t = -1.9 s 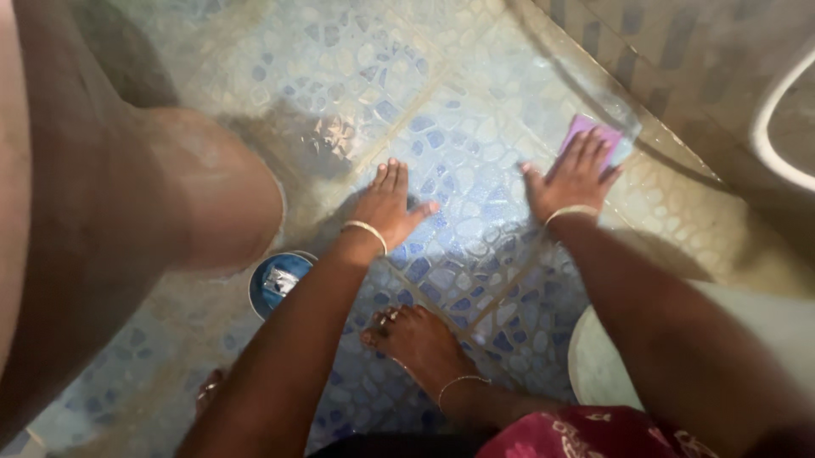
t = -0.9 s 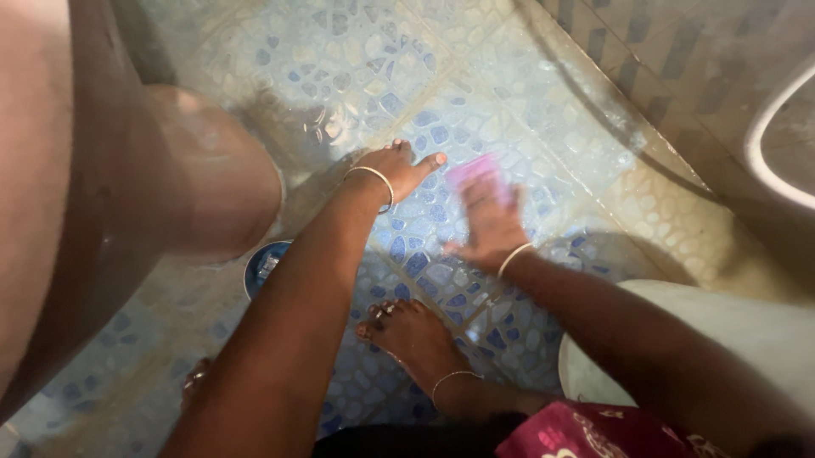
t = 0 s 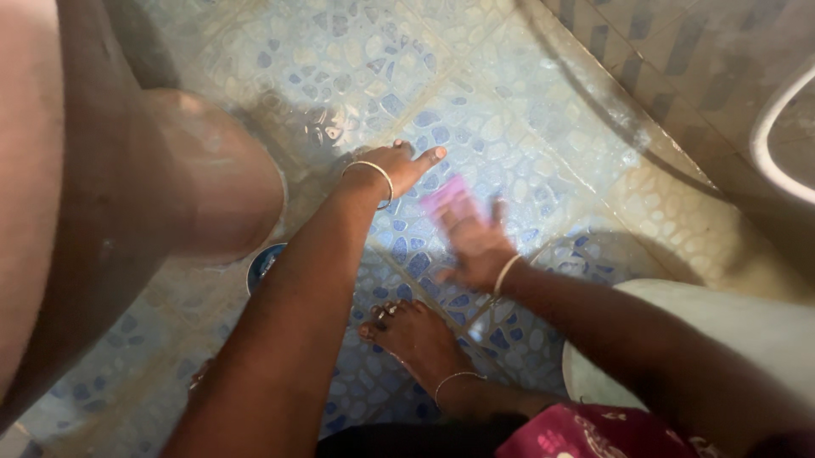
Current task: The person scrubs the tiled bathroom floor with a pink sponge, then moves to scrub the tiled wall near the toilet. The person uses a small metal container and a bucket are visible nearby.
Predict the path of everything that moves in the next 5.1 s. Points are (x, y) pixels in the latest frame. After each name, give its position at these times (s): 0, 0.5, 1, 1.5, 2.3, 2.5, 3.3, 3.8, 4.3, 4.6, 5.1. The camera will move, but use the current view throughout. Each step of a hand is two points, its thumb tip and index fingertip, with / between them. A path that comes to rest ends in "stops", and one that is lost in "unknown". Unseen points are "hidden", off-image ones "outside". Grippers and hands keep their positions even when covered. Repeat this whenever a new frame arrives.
pink scrub sponge: (452, 207) (573, 139) (384, 226) (638, 141) (649, 125) (651, 121) (586, 68) (590, 56) (471, 77) (446, 122) (412, 178)
left hand: (442, 151)/(400, 146) (440, 149)/(398, 142) (442, 168)/(411, 138) (450, 204)/(418, 154) (452, 204)/(419, 154) (451, 203)/(419, 153) (451, 202)/(420, 153) (450, 207)/(418, 155) (453, 206)/(420, 153) (441, 176)/(413, 129) (420, 133)/(391, 106)
right hand: (430, 275)/(432, 208) (517, 157)/(569, 125) (385, 280)/(361, 234) (586, 150)/(648, 133) (623, 130)/(641, 122) (620, 121)/(638, 116) (547, 97)/(596, 75) (575, 79)/(598, 85) (467, 109)/(472, 84) (419, 198)/(422, 127) (412, 249)/(395, 188)

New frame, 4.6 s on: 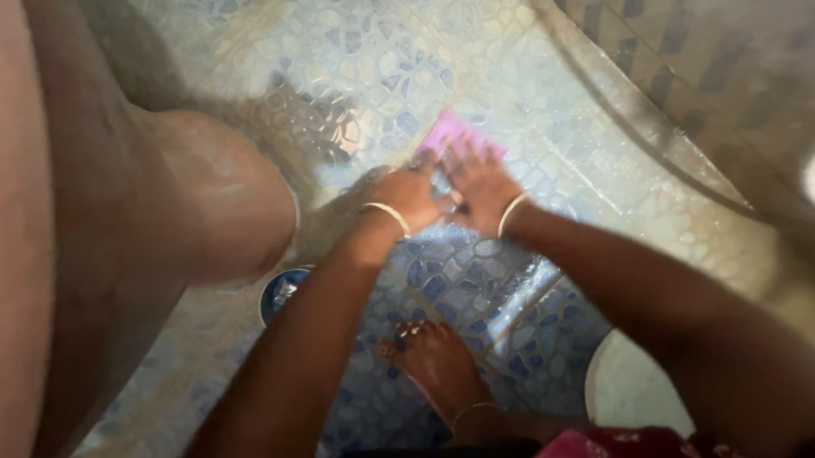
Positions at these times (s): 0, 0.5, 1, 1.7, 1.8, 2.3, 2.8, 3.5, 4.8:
pink scrub sponge: (461, 142) (426, 199) (530, 159) (535, 164) (502, 216) (561, 135) (471, 216) (471, 241) (588, 133)
left hand: (456, 199)/(427, 149) (435, 156)/(404, 126) (450, 215)/(430, 163) (465, 212)/(431, 165) (465, 210)/(430, 163) (466, 209)/(432, 163) (466, 210)/(433, 163) (465, 208)/(433, 162) (462, 239)/(437, 160)
right hand: (433, 220)/(436, 147) (426, 273)/(408, 210) (495, 240)/(519, 168) (516, 241)/(522, 172) (521, 290)/(506, 242) (531, 199)/(553, 138) (458, 292)/(437, 234) (474, 323)/(442, 277) (525, 171)/(571, 117)

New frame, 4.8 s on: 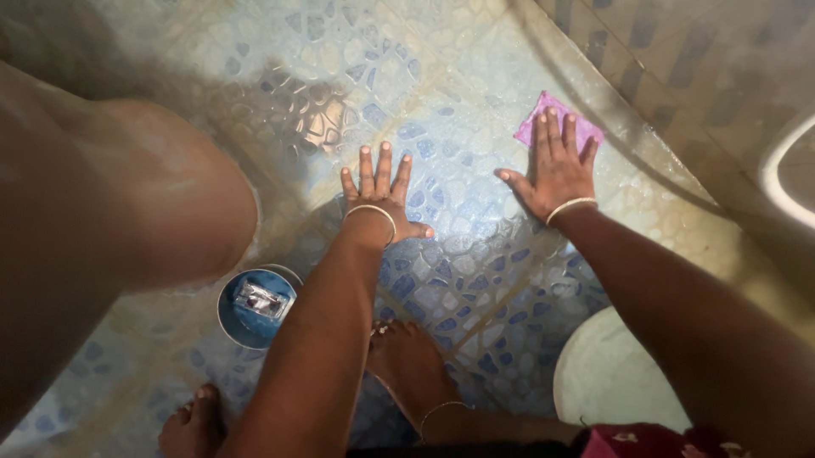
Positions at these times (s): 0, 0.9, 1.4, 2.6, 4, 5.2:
pink scrub sponge: (558, 130) (528, 121) (526, 127) (526, 127) (529, 139) (506, 153)
left hand: (431, 237)/(407, 155) (432, 236)/(407, 154) (430, 239)/(404, 160) (432, 237)/(409, 157) (411, 261)/(408, 153) (435, 217)/(406, 158)
right hand: (494, 168)/(541, 112) (469, 158)/(499, 112) (359, 315)/(372, 325) (324, 285)/(342, 279) (475, 182)/(528, 126) (452, 216)/(483, 143)

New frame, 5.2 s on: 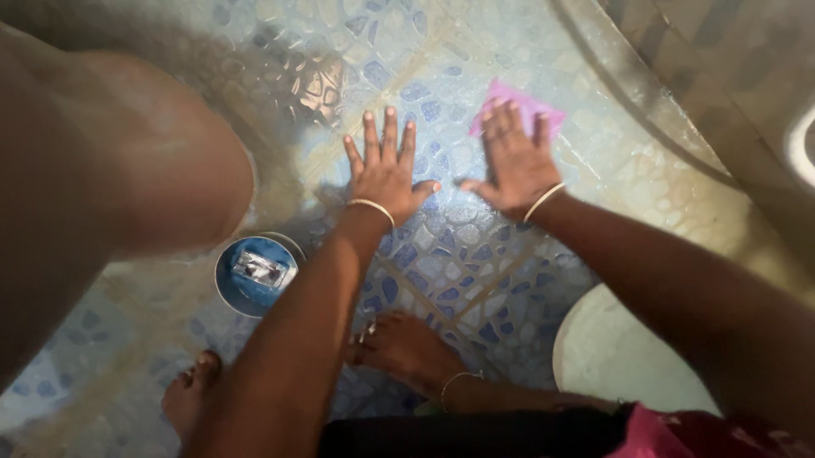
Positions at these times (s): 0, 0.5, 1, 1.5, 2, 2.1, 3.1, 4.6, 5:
pink scrub sponge: (516, 117) (567, 62) (408, 196) (553, 100) (436, 192) (488, 122) hidden (457, 139) (534, 111)
left hand: (438, 185)/(409, 122) (482, 220)/(458, 159) (391, 124)/(350, 95) (484, 259)/(489, 198) (409, 139)/(378, 92) (412, 143)/(380, 93) (424, 149)/(390, 123) (447, 188)/(417, 136) (412, 167)/(372, 120)
right hand: (457, 183)/(491, 106) (496, 89)/(550, 38) (412, 296)/(372, 235) (497, 182)/(517, 95) (454, 271)/(424, 220) (458, 200)/(459, 135) unknown

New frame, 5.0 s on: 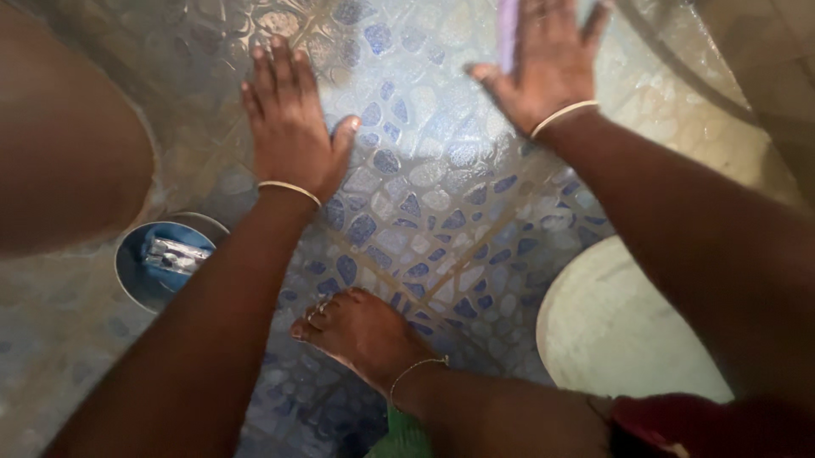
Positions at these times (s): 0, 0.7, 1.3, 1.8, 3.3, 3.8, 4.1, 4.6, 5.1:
pink scrub sponge: (512, 31) (542, 8) outside (406, 13) outside (387, 93) outside (436, 27) outside
left hand: (357, 117)/(297, 54) (375, 102)/(314, 29) (359, 110)/(317, 38) (348, 112)/(310, 39) stops

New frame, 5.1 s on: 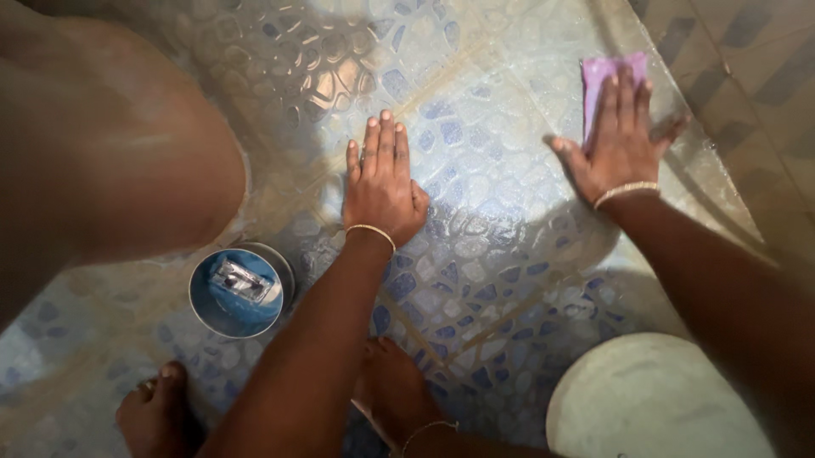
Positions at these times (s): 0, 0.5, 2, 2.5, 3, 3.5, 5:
pink scrub sponge: (613, 92) (472, 109) (457, 122) (475, 182) (615, 88) (449, 150) (467, 193)
right hand: (543, 129)/(608, 68) (445, 185)/(479, 96) (439, 202)/(463, 117) (470, 267)/(485, 180) (553, 160)/(616, 86) (441, 237)/(443, 150) (457, 277)/(463, 192)

